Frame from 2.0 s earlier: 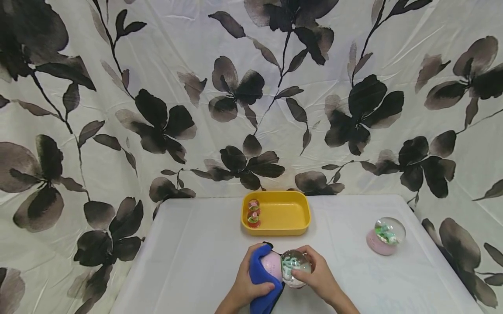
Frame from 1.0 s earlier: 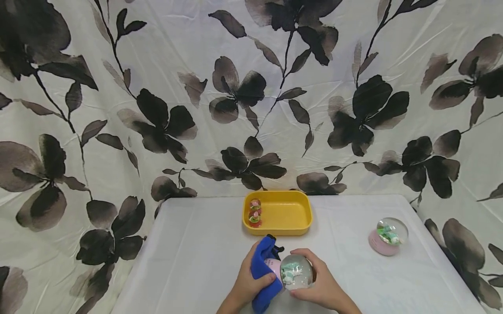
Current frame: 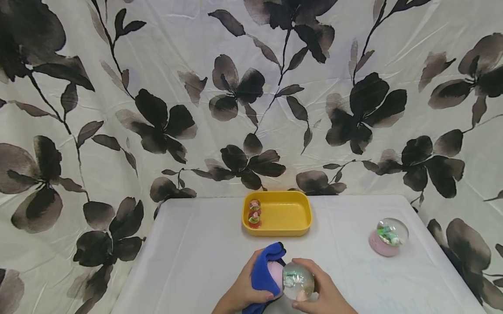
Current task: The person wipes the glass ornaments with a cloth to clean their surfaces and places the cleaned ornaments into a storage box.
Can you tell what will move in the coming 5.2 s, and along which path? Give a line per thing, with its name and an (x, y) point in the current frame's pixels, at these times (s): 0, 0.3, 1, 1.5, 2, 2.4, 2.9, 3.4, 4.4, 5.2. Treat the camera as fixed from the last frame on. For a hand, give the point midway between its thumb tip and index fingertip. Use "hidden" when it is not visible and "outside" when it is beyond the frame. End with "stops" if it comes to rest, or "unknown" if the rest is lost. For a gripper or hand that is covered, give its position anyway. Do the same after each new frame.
blue cleaning cloth: (263, 276) (262, 276) (252, 271) (256, 270) (257, 269) (254, 270) (259, 272) (260, 270) (263, 271) (258, 274)
snow globe with pink base: (289, 280) (289, 277) (278, 271) (283, 266) stops
left hand: (267, 264) (266, 265) (252, 251) (259, 251) (259, 250) (258, 251) (261, 255) stops
right hand: (284, 274) (285, 271) (275, 266) (282, 259) (283, 261) (280, 260) (282, 257) (285, 263) (283, 257) (279, 261)

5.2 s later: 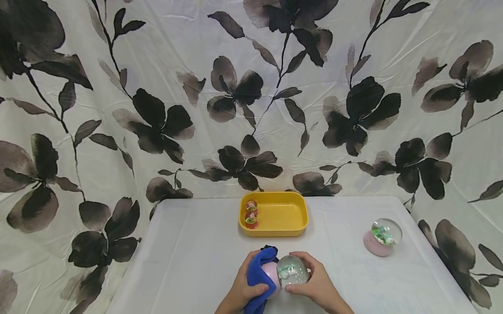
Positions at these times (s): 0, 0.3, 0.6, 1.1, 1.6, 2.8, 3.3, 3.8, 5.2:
blue cleaning cloth: (259, 279) (259, 279) (250, 272) (254, 274) (256, 276) (262, 278) (266, 279) (266, 279) (264, 284)
snow globe with pink base: (284, 273) (285, 271) (291, 269) (299, 242) (288, 216) (269, 201) (270, 202) (271, 205) (269, 206)
left hand: (261, 262) (259, 260) (244, 252) (247, 256) (249, 258) (256, 265) (259, 265) (260, 267) (258, 271)
right hand: (280, 265) (281, 260) (288, 253) (291, 231) (278, 206) (260, 191) (260, 193) (261, 195) (276, 198)

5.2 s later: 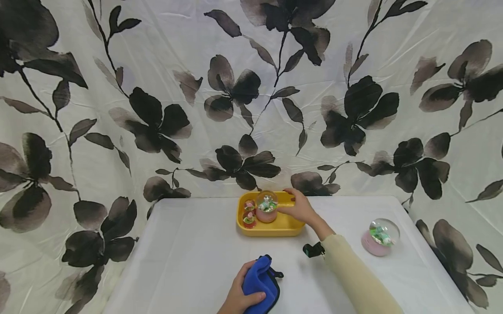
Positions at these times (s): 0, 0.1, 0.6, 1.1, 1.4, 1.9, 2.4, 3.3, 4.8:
blue cleaning cloth: (261, 284) (261, 285) (261, 286) (262, 288) (262, 288) (261, 286) (258, 284) (259, 282) (251, 271)
snow globe with pink base: (380, 237) (380, 237) (380, 237) (380, 237) (380, 237) (381, 236) (379, 236) (378, 229) (331, 242)
left hand: (255, 271) (255, 272) (255, 273) (255, 273) (255, 275) (254, 275) (252, 271) (252, 270) (243, 254)
right hand: (274, 198) (281, 199) (319, 203) (363, 210) (381, 222) (378, 237) (372, 239) (364, 231) (328, 239)

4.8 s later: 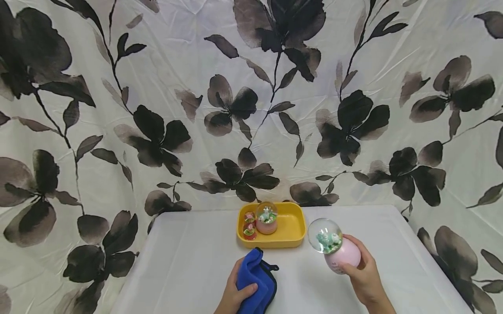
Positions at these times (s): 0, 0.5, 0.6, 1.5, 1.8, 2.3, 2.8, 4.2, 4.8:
snow globe with pink base: (334, 246) (300, 263) (298, 265) (284, 275) (278, 275) (280, 274) (278, 274) (273, 266) (272, 272)
left hand: (248, 264) (249, 256) (251, 255) (262, 263) (256, 260) (260, 264) (256, 260) (253, 257) (251, 255)
right hand: (330, 244) (300, 258) (297, 260) (282, 272) (279, 271) (283, 269) (281, 271) (277, 260) (271, 274)

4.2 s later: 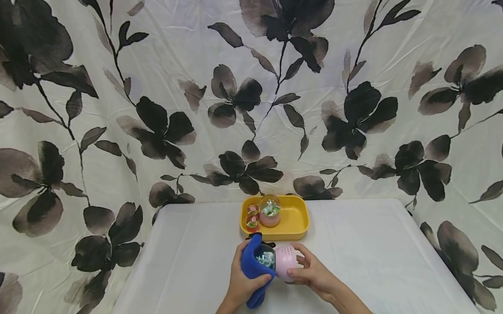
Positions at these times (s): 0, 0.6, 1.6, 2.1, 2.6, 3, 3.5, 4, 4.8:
blue cleaning cloth: (255, 269) (256, 273) (257, 279) (253, 272) (253, 274) (264, 283) (263, 279) (258, 282) (255, 276)
snow globe with pink base: (275, 261) (274, 266) (280, 272) (271, 259) (276, 266) (285, 269) (281, 266) (279, 270) (277, 267)
left hand: (255, 251) (253, 249) (260, 260) (250, 251) (254, 258) (266, 271) (264, 265) (254, 259) (254, 258)
right hand: (279, 254) (273, 269) (279, 277) (275, 257) (277, 256) (280, 256) (273, 262) (274, 270) (278, 261)

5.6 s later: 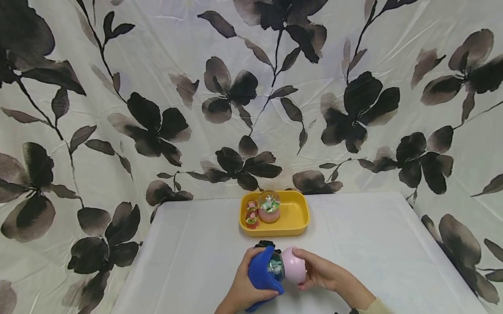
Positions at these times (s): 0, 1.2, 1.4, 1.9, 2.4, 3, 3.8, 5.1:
snow globe with pink base: (284, 265) (283, 269) (284, 268) (288, 269) (285, 276) (279, 269) (285, 267) (289, 270)
left hand: (265, 266) (263, 263) (264, 265) (271, 266) (264, 266) (253, 254) (263, 259) (262, 262)
right hand: (282, 253) (285, 264) (286, 264) (278, 266) (281, 270) (281, 264) (276, 261) (283, 256)

